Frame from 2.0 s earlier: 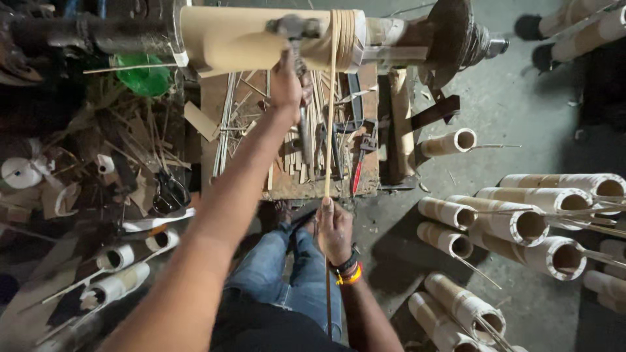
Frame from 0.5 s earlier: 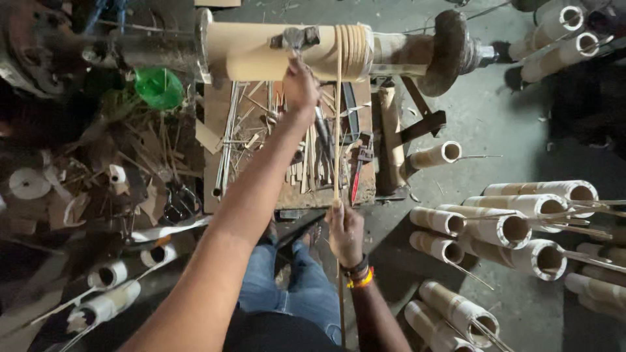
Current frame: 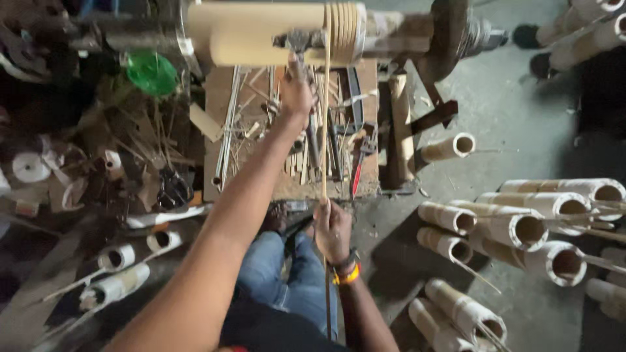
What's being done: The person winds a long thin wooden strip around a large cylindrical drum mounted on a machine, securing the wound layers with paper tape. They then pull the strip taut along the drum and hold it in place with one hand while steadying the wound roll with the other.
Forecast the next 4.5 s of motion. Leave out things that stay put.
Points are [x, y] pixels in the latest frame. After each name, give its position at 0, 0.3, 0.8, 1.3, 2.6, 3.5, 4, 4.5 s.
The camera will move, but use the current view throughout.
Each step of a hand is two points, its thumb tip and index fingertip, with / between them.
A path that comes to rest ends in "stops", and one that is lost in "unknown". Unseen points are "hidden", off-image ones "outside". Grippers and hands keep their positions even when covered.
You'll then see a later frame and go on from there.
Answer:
metal hammer: [301, 66] [302, 65] [275, 169] stops
flat metal bar: hidden hidden hidden hidden [232, 94] [310, 47] [290, 54] [297, 57]
long thin wooden strip: [325, 147] [326, 147] [349, 187] [347, 156] [328, 160] [308, 155] [315, 163] [318, 162]
left hand: [286, 49]/[302, 75] [288, 48]/[306, 69] [277, 158]/[270, 158] [171, 173]/[143, 170] [229, 144]/[232, 161] [305, 62]/[313, 72] [304, 65]/[311, 77] [306, 67]/[316, 83]
right hand: [325, 201]/[317, 220] [324, 202]/[317, 219] [346, 232]/[336, 236] [342, 224]/[334, 240] [329, 223]/[323, 242] [321, 227]/[316, 242] [320, 232]/[316, 250] [320, 231]/[316, 249]

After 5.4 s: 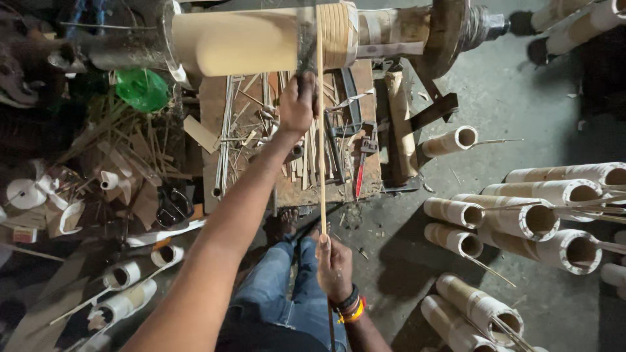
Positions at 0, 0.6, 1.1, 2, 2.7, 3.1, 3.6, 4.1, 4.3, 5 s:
flat metal bar: [306, 51] [297, 47] [306, 53] [302, 61] [208, 185] [233, 161] [242, 162] stops
long thin wooden strip: [322, 166] [319, 166] [321, 164] [318, 164] [320, 161] [320, 143] stops
white paper tape piece: hidden hidden hidden hidden hidden hidden [385, 65] [338, 82] [334, 80] hidden
left hand: [304, 65]/[315, 77] [288, 73]/[296, 81] [292, 63]/[299, 72] [297, 75]/[305, 86] [254, 181]/[243, 180] [263, 171]/[249, 165] [258, 174]/[244, 156] [301, 108]/[301, 105] [323, 83]/[329, 76] [307, 92]/[302, 91]
right hand: [324, 238]/[320, 255] [315, 249]/[312, 266] [316, 243]/[313, 260] [316, 239]/[312, 259] [362, 224]/[338, 218] [409, 98]/[402, 95] [420, 45]/[406, 61] [328, 102]/[335, 97] [321, 96]/[328, 95] [297, 151]/[308, 145]

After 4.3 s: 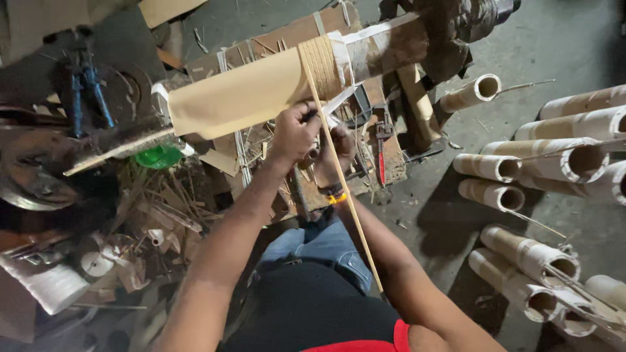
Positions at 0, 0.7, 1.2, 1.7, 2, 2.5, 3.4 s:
metal hammer: [296, 188] [296, 188] [291, 172] [338, 186] [404, 174] [384, 163] [338, 164]
left hand: [326, 109]/[330, 99] [312, 118]/[307, 118] [299, 117]/[296, 122] [308, 113]/[309, 115] [311, 113]/[311, 114] [309, 112]/[309, 120] [296, 119]/[292, 123]
right hand: [327, 120]/[334, 118] [315, 166]/[324, 156] [277, 173]/[293, 166] [326, 181]/[329, 180] [380, 162]/[376, 159] [354, 143]/[355, 141] [335, 167]/[342, 165]

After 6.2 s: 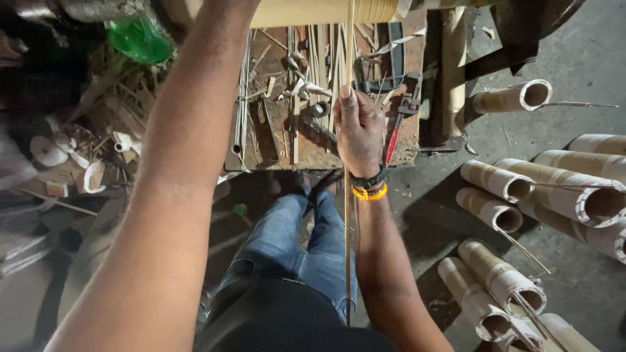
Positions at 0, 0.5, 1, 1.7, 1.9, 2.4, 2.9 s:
long thin wooden strip: [348, 108] [348, 105] [342, 135] [342, 135] [342, 135] [347, 143] [340, 143]
right hand: [347, 91]/[338, 114] [352, 87]/[335, 110] [484, 13]/outside [353, 100]/[368, 72] [350, 95]/[361, 83] [357, 153]/[337, 157] [344, 146]/[335, 167]

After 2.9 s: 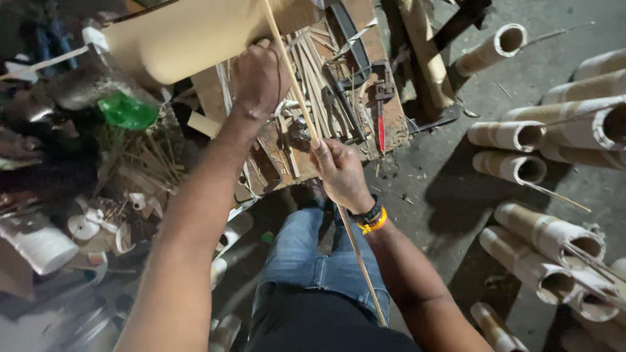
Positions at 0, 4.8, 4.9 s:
long thin wooden strip: [315, 142] [313, 128] [313, 128]
paper-covered cylindrical drum: [210, 31] [222, 14] [217, 15]
left hand: [290, 40]/[280, 50] outside outside
right hand: [316, 143]/[317, 165] [373, 27]/[360, 31] outside

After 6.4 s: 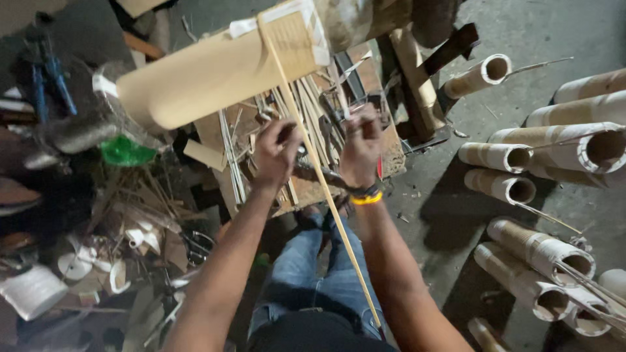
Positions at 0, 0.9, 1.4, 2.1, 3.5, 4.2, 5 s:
long thin wooden strip: [318, 171] [318, 171] [318, 171] [318, 171] [321, 173] [313, 161] [308, 151]
paper-covered cylindrical drum: [223, 68] [223, 68] [223, 68] [223, 68] [223, 91] [236, 94] hidden
left hand: [302, 126]/[301, 122] [326, 86]/[325, 96] [312, 92]/[304, 84] [315, 109]/[307, 122] [273, 70]/[260, 82] [275, 43]/[278, 49] unknown
right hand: [352, 108]/[353, 103] [367, 157]/[356, 147] [347, 167]/[336, 157] [308, 97]/[304, 77] [319, 155]/[320, 171] [312, 133]/[318, 149] [317, 139]/[317, 156]

